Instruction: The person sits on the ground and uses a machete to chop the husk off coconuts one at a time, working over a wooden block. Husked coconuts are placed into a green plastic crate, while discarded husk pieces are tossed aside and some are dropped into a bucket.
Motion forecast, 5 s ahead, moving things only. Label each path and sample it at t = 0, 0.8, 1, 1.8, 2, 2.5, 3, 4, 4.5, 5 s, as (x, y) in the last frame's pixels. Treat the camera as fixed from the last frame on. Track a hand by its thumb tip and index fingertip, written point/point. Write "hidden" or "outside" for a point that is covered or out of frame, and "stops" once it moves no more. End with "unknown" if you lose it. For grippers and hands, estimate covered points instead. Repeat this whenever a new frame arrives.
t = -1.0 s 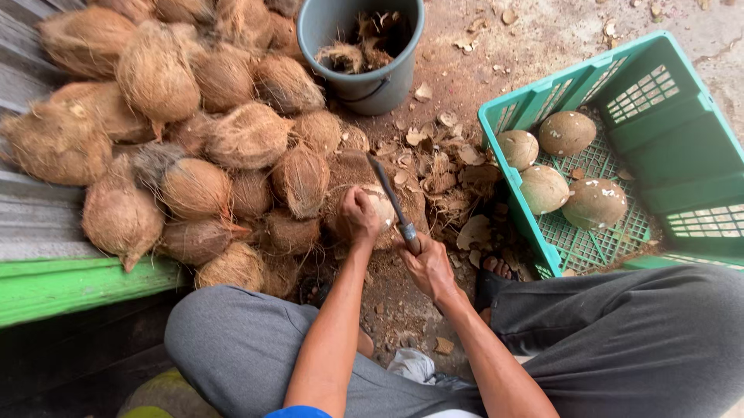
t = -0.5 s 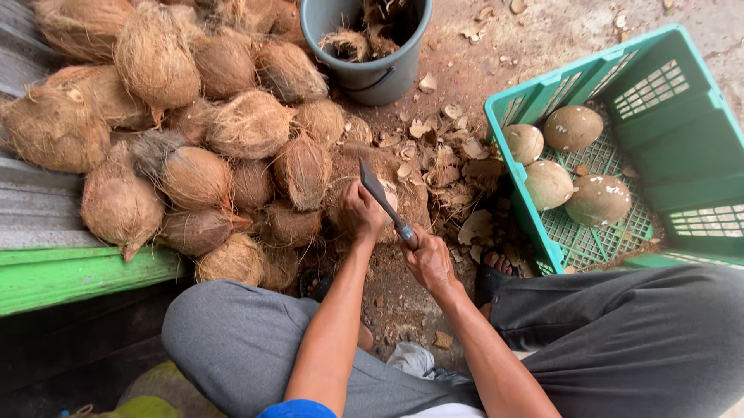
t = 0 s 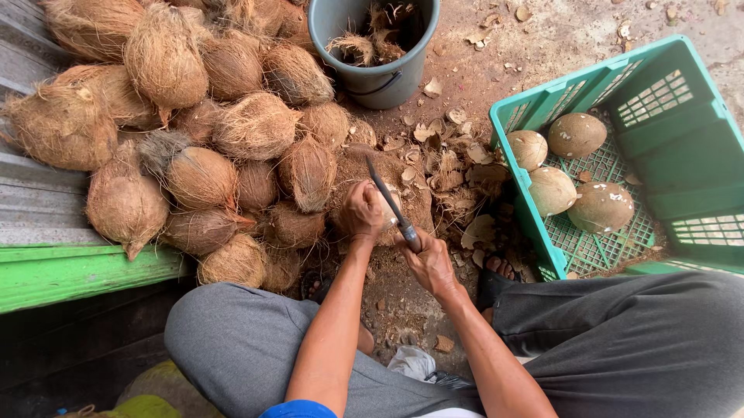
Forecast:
machete: (403, 224) (417, 223) (420, 224) (423, 213) (411, 221) (418, 223) (416, 219) (433, 211) (407, 227) (410, 227)
left hand: (368, 183)/(368, 181) (367, 179)/(372, 183) (367, 178)/(369, 181) (367, 175)/(374, 181) (366, 180)/(368, 181) (362, 186)/(364, 184) (369, 182)/(364, 182) (385, 199)/(357, 178) (365, 177)/(363, 186) (367, 175)/(361, 176)
right hand: (401, 239)/(409, 250) (407, 237)/(410, 245) (410, 236)/(414, 241) (410, 231)/(410, 237) (403, 240)/(412, 255) (409, 243)/(406, 249) (403, 236)/(419, 250) (418, 228)/(429, 244) (401, 245)/(402, 248) (410, 245)/(407, 252)

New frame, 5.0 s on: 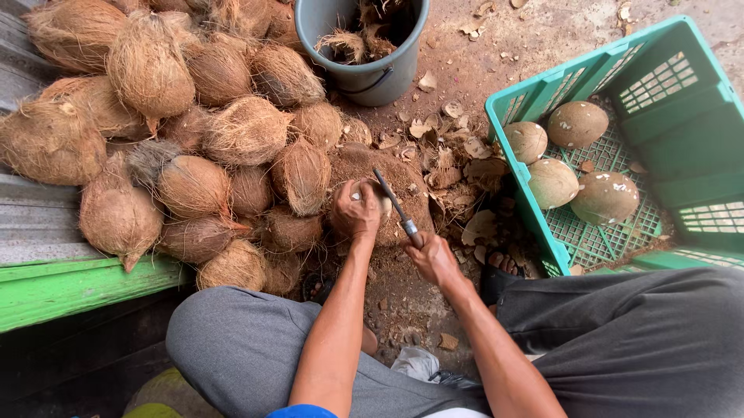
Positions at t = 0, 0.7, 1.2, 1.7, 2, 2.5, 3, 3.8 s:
machete: (408, 225) (421, 221) (417, 218) (411, 222) (414, 221) (403, 202) (421, 193) (403, 203)
pale peeled coconut: (369, 204) (369, 200) (359, 210) (538, 181) (611, 146) stops
left hand: (362, 174)/(356, 175) (367, 184)/(357, 175) (373, 201)/(342, 193) (574, 184)/(527, 144) (531, 172)/(509, 148) (199, 229)/(179, 215) (176, 232)/(168, 241) (165, 229)/(105, 222)
right hand: (408, 244)/(406, 251) (415, 242)/(430, 252) (405, 235)/(415, 243) (394, 236)/(409, 241) (404, 233)/(413, 237) (388, 220)/(400, 234) (412, 212)/(421, 217) (391, 222)/(403, 231)

